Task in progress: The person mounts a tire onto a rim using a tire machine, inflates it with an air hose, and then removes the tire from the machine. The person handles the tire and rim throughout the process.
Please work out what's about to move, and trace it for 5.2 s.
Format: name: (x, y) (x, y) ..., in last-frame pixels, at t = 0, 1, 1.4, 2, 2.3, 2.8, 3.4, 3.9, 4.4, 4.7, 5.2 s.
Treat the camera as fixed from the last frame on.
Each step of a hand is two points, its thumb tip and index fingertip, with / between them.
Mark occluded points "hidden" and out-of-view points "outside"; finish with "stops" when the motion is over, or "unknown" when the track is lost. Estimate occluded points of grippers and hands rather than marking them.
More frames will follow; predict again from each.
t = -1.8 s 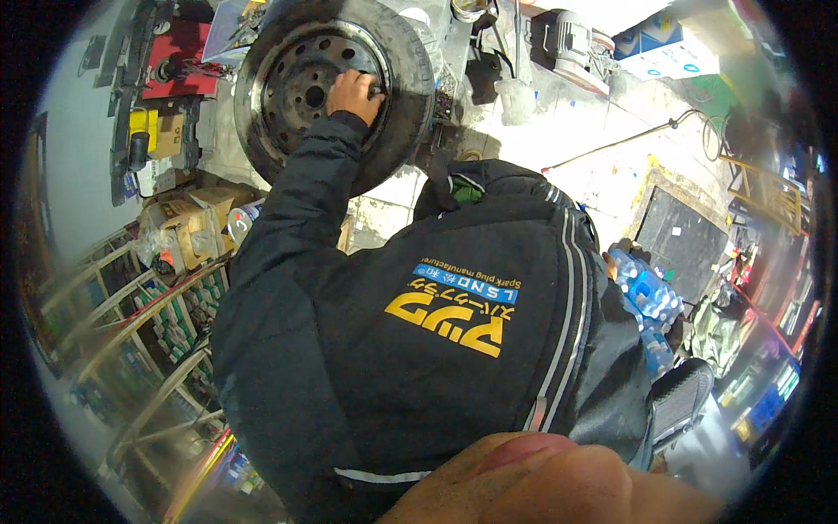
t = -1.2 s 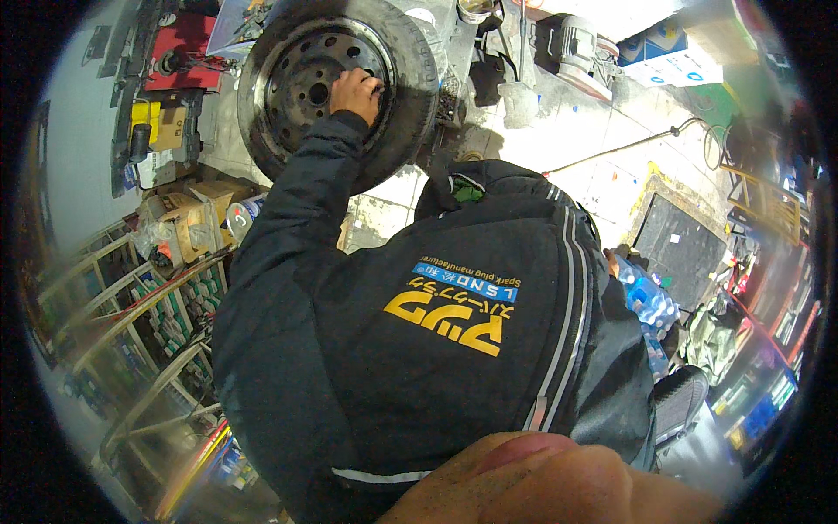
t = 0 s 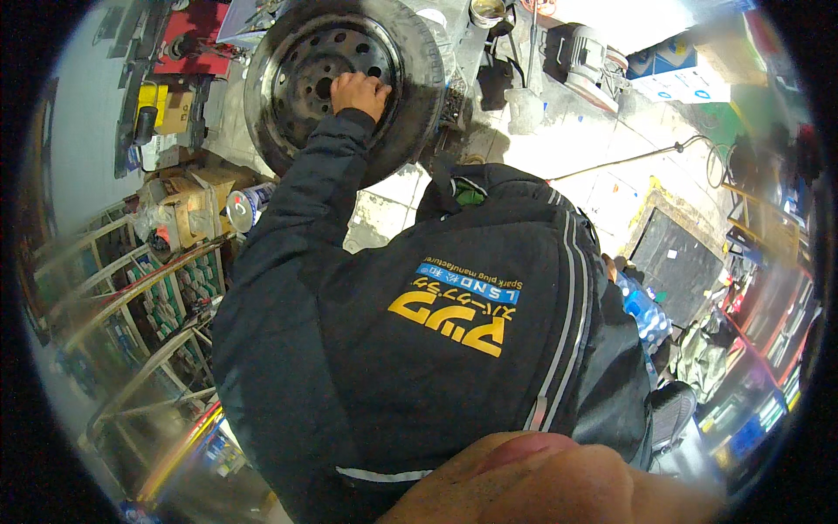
black tire on steel rim: (340, 86) (343, 83) (346, 87) (352, 83) (374, 98) (590, 179) (613, 260) (606, 229) (615, 228) (604, 220) (600, 219)
left hand: (385, 90)/(379, 82) (364, 87)/(347, 78) (351, 95)/(328, 94) (344, 100)/(311, 94) (352, 109)/(322, 99) (581, 151)/(560, 137) (605, 226)/(598, 227) (574, 213)/(570, 215) (619, 217)/(613, 218) (603, 202)/(598, 192) (481, 14)/(475, 7)
right hand: (591, 254)/(602, 253) (588, 222)/(597, 217) (451, 118)/(453, 125) (430, 110)/(427, 123) (461, 127)/(445, 138) (612, 230)/(611, 216) (628, 275)/(629, 292) (603, 269)/(594, 258) (615, 261)/(605, 245) (570, 264)/(572, 275) (605, 260)/(600, 271)

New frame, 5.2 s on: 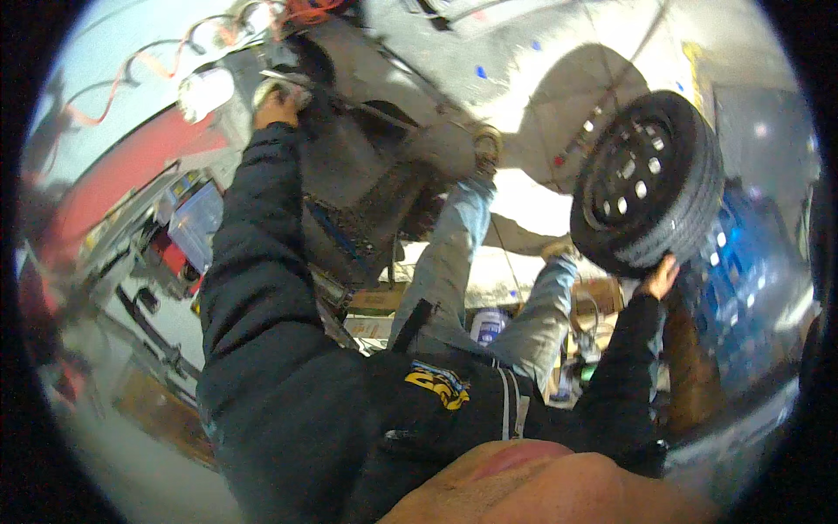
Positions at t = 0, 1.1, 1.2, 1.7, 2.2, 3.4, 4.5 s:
black tire on steel rim: (647, 183) (669, 206) (670, 207) (668, 203) (666, 201) (674, 198) (639, 239)
wide wooden-handled paintbrush: (278, 94) (710, 199) (707, 197) (728, 188) (706, 195) (607, 161) (651, 140)
left hand: (290, 100)/(281, 95) (706, 206)/(696, 193) (703, 205)/(692, 192) (729, 193)/(718, 190) (705, 203)/(690, 195) (599, 205)/(597, 200) (645, 182)/(642, 175)
right hand: (670, 256)/(674, 256) (653, 244)/(673, 244) (653, 244)/(672, 244) (645, 245)/(666, 243) (644, 246)/(665, 244) (699, 237)/(690, 213) (701, 247)/(671, 219)

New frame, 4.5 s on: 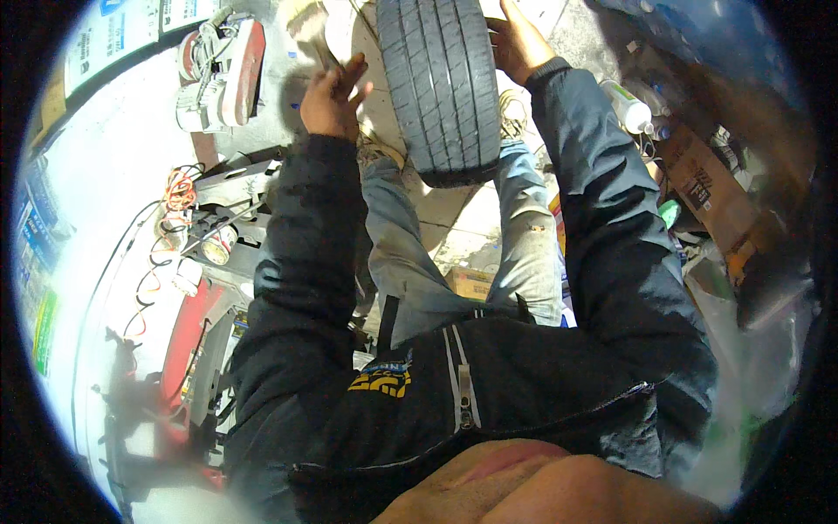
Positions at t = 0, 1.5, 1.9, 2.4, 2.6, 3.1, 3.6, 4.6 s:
black tire on steel rim: (440, 85) (402, 17) (419, 17) (420, 18) (423, 15) (464, 0) outside hidden
wide wooden-handled paintbrush: (314, 37) (334, 91) (343, 108) (342, 114) (337, 120) (257, 248) (196, 258) (196, 258)
left hand: (328, 71)/(341, 61) (313, 157)/(326, 142) (322, 172)/(334, 157) (321, 176)/(334, 160) (317, 181)/(329, 164) (277, 275)/(278, 260) (227, 277)/(236, 270) unknown
right hand: outside/(467, 22) (442, 93)/(462, 47) (459, 85)/(478, 41) (460, 85)/(479, 40) (462, 83)/(479, 43) (536, 33)/(556, 21) outside unknown

